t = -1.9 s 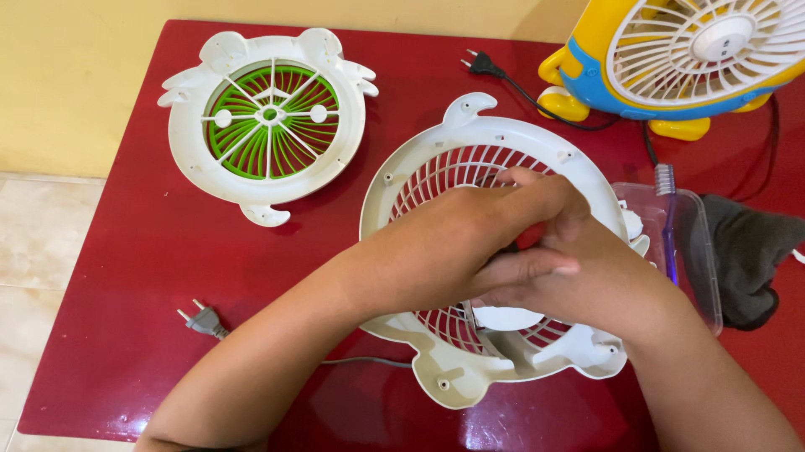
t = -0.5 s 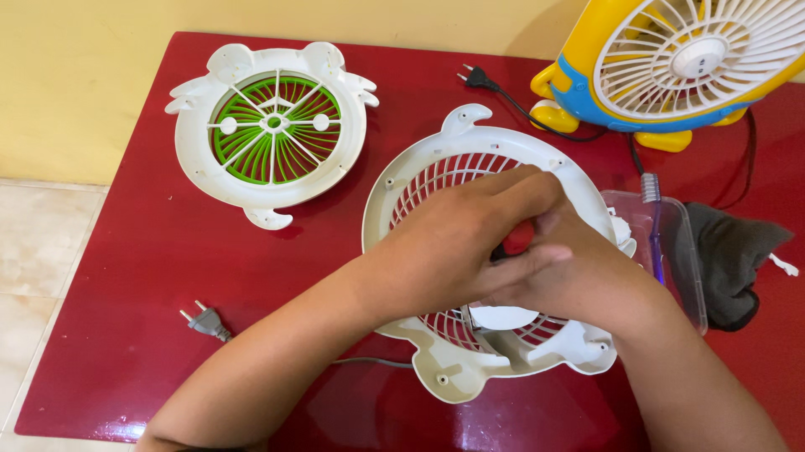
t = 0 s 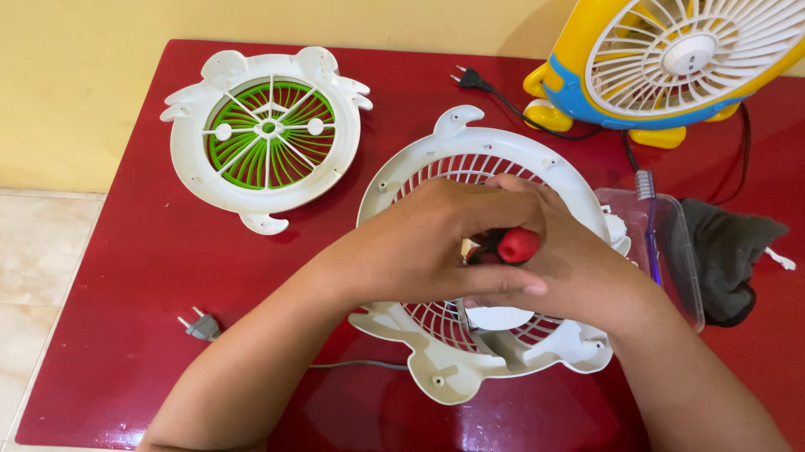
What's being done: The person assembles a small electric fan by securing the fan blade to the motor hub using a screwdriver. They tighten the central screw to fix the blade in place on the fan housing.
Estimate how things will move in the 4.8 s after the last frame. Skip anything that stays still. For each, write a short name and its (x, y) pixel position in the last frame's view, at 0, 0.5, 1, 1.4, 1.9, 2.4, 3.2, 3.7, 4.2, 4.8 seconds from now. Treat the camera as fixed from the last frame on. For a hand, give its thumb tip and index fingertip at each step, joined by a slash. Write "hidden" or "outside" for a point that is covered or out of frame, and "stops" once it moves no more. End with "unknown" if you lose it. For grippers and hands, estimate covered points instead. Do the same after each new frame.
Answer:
red and black screwdriver: (511, 246) (514, 230) (493, 228) (486, 250) (511, 235) (493, 238) (497, 240) (485, 249) (491, 243) (503, 254)
left hand: (537, 291)/(514, 244) (533, 249)/(537, 226) (547, 264)/(524, 225) (522, 284)/(493, 242) (521, 273)/(540, 221) (529, 282)/(527, 227) (501, 291)/(509, 238) (497, 291)/(519, 233) (496, 293)/(526, 233) (494, 291)/(539, 238)
right hand: (477, 297)/(475, 221) (473, 301)/(480, 217) (469, 305)/(475, 207) (474, 304)/(462, 221) (471, 297)/(474, 244) (477, 294)/(468, 223) (472, 305)/(464, 221) (472, 300)/(471, 224) (476, 293)/(479, 216) (481, 300)/(480, 217)

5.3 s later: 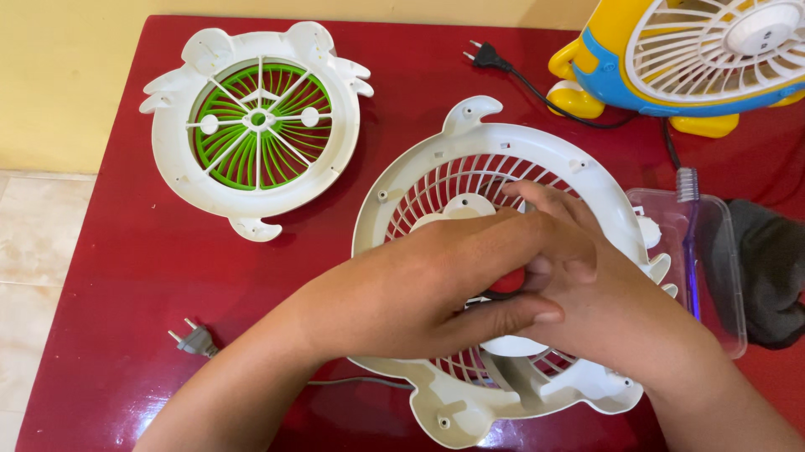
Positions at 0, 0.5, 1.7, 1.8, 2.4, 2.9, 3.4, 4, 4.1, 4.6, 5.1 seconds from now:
red and black screwdriver: (506, 282) (479, 286) (466, 285) (486, 270) (478, 264) (474, 275) (482, 257) hidden hidden hidden hidden
left hand: (531, 330)/(576, 263) (536, 332)/(561, 241) (524, 318)/(516, 256) (537, 326)/(529, 265) (540, 303)/(509, 252) (512, 320)/(516, 261) (470, 310)/(519, 249) (538, 304)/(553, 254) (500, 321)/(543, 264) (533, 315)/(530, 268) (541, 279)/(540, 233)
right hand: (499, 309)/(501, 239) (492, 301)/(494, 255) (480, 314)/(474, 233) (483, 318)/(477, 235) (481, 315)/(474, 243) (478, 318)/(479, 232) (476, 324)/(485, 270) (476, 322)/(467, 274) (481, 317)/(478, 251) (477, 318)/(470, 245) (475, 321)/(468, 239)

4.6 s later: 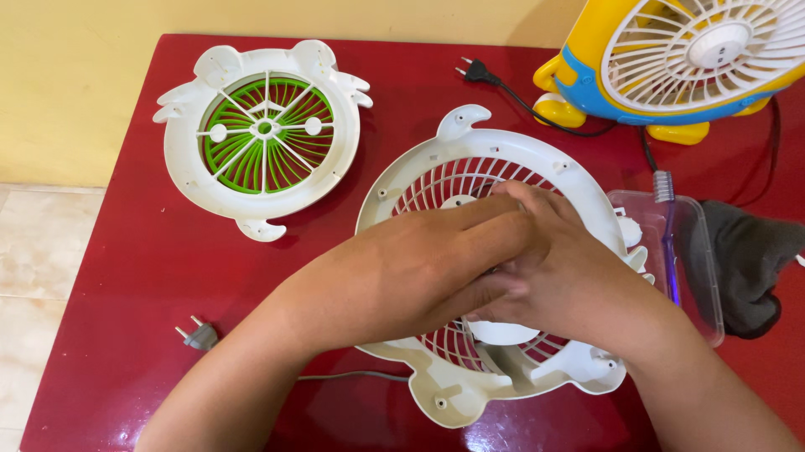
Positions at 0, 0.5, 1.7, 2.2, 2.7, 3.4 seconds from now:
left hand: (518, 298)/(515, 256) (525, 266)/(522, 224) (551, 302)/(528, 213) (453, 259)/(487, 216) (442, 299)/(495, 232) (443, 295)/(502, 229)
right hand: (470, 313)/(462, 244) (468, 315)/(460, 238) (492, 275)/(504, 195) (512, 260)/(505, 198) (486, 258)/(500, 207) (504, 272)/(518, 214)

